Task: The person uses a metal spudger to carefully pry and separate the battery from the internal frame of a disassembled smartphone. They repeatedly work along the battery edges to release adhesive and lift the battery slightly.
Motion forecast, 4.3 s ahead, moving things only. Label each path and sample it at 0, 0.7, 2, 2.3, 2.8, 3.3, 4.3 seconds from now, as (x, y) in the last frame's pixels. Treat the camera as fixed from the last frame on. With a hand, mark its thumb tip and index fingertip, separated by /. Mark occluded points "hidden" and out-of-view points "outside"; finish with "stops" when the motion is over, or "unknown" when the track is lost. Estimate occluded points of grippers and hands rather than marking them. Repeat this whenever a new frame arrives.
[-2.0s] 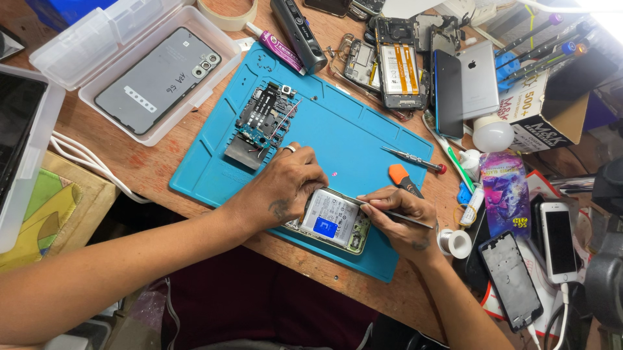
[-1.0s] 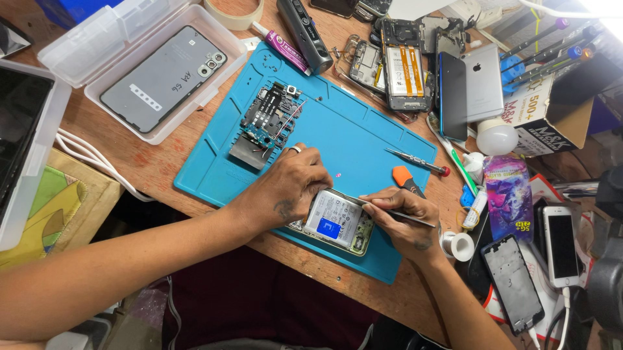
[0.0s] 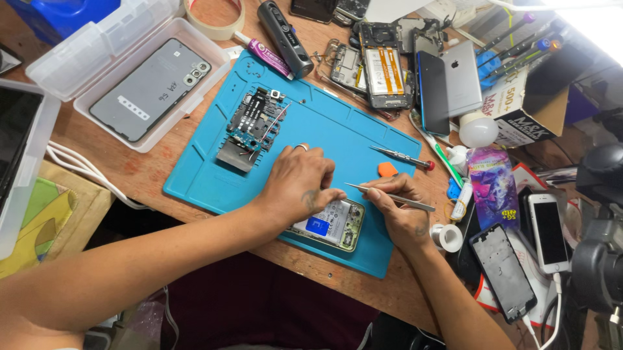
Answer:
metal tweezers (spudger): (391, 196) (391, 196) (401, 201) (404, 204) (401, 233) (389, 239) (379, 225)
left hand: (345, 197)/(320, 190) (335, 190)/(325, 189) (315, 247)/(327, 188) (327, 241)/(320, 185) (338, 240)/(317, 170) (339, 246)/(313, 170) (333, 247)/(312, 174)
right hand: (373, 191)/(379, 193) (375, 193)/(378, 192) (384, 194)/(374, 185) (387, 196)/(376, 182) (382, 218)/(376, 208) (370, 219)/(368, 211) (356, 211)/(354, 196)

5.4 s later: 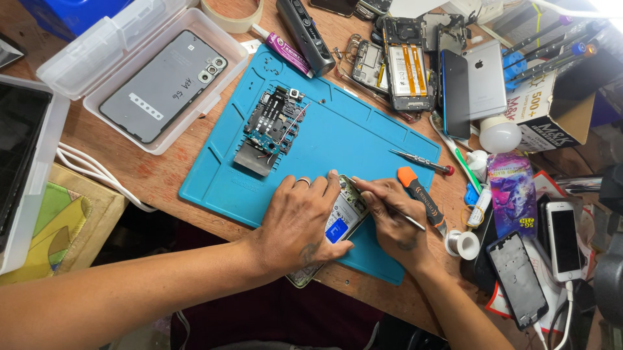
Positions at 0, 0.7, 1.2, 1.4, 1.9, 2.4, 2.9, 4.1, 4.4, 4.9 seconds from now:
opened smartphone with exposed battery: (332, 226) (332, 228) (333, 240) (325, 235) (328, 233) (333, 229) (331, 230) (327, 237) stops
metal tweezers (spudger): (388, 205) (404, 190) (406, 206) (419, 198) (421, 230) (415, 255) (414, 251) (432, 233) stops
left hand: (346, 250)/(330, 174) (352, 256)/(336, 174) (351, 210)/(355, 206) (349, 185)/(340, 187) (361, 214)/(333, 180) (351, 249)/(340, 180) (350, 250)/(341, 180) (373, 212)/(373, 215) (372, 206)/(373, 213) (375, 201)/(371, 201)
right hand: (364, 195)/(357, 179) (384, 187)/(372, 180) (400, 205)/(385, 202) (412, 191)/(395, 187) (403, 218)/(395, 203) (394, 231)/(390, 224) (389, 230)/(385, 223) (419, 218)/(404, 211) stops

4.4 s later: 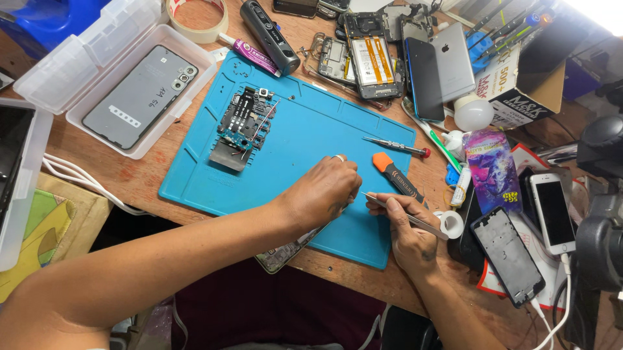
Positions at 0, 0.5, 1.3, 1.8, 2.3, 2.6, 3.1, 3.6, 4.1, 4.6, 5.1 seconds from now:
metal tweezers (spudger): (407, 216) (406, 215) (396, 223) (385, 228) (383, 227) (379, 229) (378, 227) (389, 220) (384, 228) (372, 236) (383, 223)
left hand: (345, 196)/(345, 202) (349, 192)/(344, 192) (350, 175)/(338, 174) (338, 219)/(336, 190) (338, 221)/(333, 192) (337, 222)/(331, 192) (336, 221)/(330, 194) (337, 222)/(328, 195) (335, 215)/(329, 194) (335, 216)/(326, 196) (338, 222)/(327, 196)
right hand: (393, 203)/(379, 198) (393, 203)/(379, 197) (376, 209)/(367, 203) (361, 210)/(356, 205) (361, 213)/(357, 205) (356, 217)/(355, 206) (355, 217)/(353, 207) (364, 212)/(359, 202) (360, 218)/(361, 205) (352, 220)/(353, 211) (358, 211)/(356, 201)

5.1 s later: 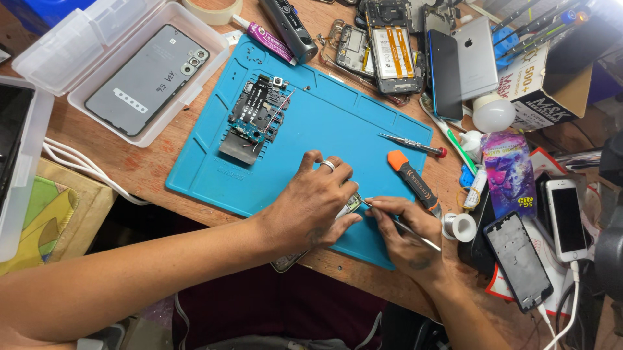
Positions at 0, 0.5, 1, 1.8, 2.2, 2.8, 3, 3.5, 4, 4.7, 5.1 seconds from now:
opened smartphone with exposed battery: (316, 228) (317, 229) (316, 229) (315, 229) (299, 214) (306, 217) (306, 217) (315, 218) stops
metal tweezers (spudger): (401, 226) (409, 212) (411, 212) (410, 211) (415, 223) (431, 214) (424, 215) (416, 211) (403, 222) (399, 234) (384, 242)
left hand: (355, 222)/(345, 195) (351, 227)/(345, 196) (349, 227)/(344, 198) (349, 228)/(344, 198) (368, 227)/(362, 217) (351, 300)/(345, 300) outside/(344, 342) (342, 244)/(333, 170) (336, 235)/(323, 166) (337, 237)/(317, 168) (336, 238)/(316, 168)
right hand: (376, 212)/(374, 202) (384, 203)/(380, 197) (385, 205)/(380, 201) (388, 205)/(383, 202) (400, 220)/(391, 218) (425, 209)/(413, 208) (417, 211)/(405, 208) (404, 208)/(391, 199) (384, 215)/(379, 202) (376, 215)/(375, 208) (364, 219)/(363, 208)

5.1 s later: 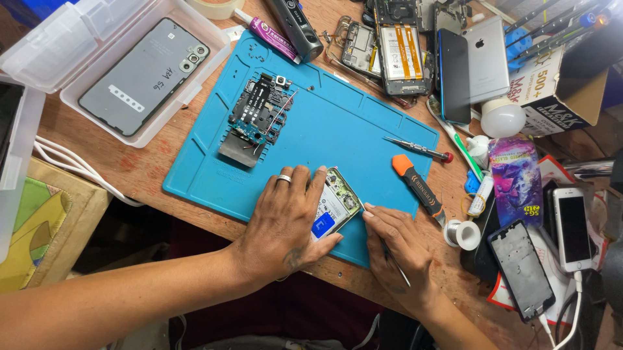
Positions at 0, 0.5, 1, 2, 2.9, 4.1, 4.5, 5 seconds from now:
metal tweezers (spudger): (387, 249) (382, 243) (370, 229) (393, 188) (439, 201) (404, 238) (402, 236) (407, 230)
left hand: (338, 242)/(320, 170) (335, 244)/(319, 172) (331, 246)/(318, 174) (343, 241)/(317, 173) (348, 283)/(340, 286) (331, 252)/(323, 191) stops
right hand: (367, 224)/(367, 213) (362, 217)/(361, 204) (349, 204)/(347, 191) (372, 185)/(362, 177) (430, 196)/(417, 187) (379, 224)/(373, 213) (379, 223)/(372, 211) (383, 221)/(376, 207)

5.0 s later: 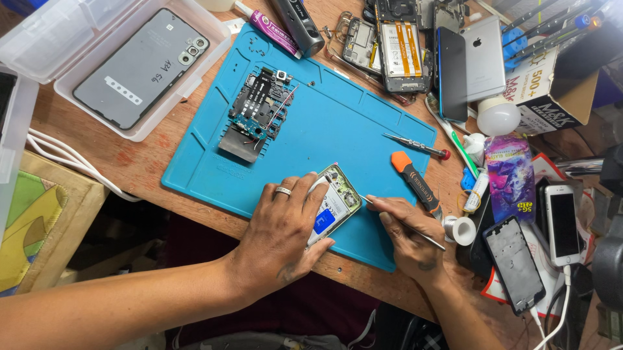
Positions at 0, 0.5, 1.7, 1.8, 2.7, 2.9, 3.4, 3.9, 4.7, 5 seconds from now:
right hand: (381, 215)/(374, 201) (382, 216)/(377, 208) (373, 216)/(368, 204) (377, 217)/(371, 204) (373, 214)/(367, 198) (373, 212)/(367, 197) (380, 214)/(373, 203) (377, 213)/(371, 202) (368, 209)/(362, 193) (373, 209)/(367, 195)

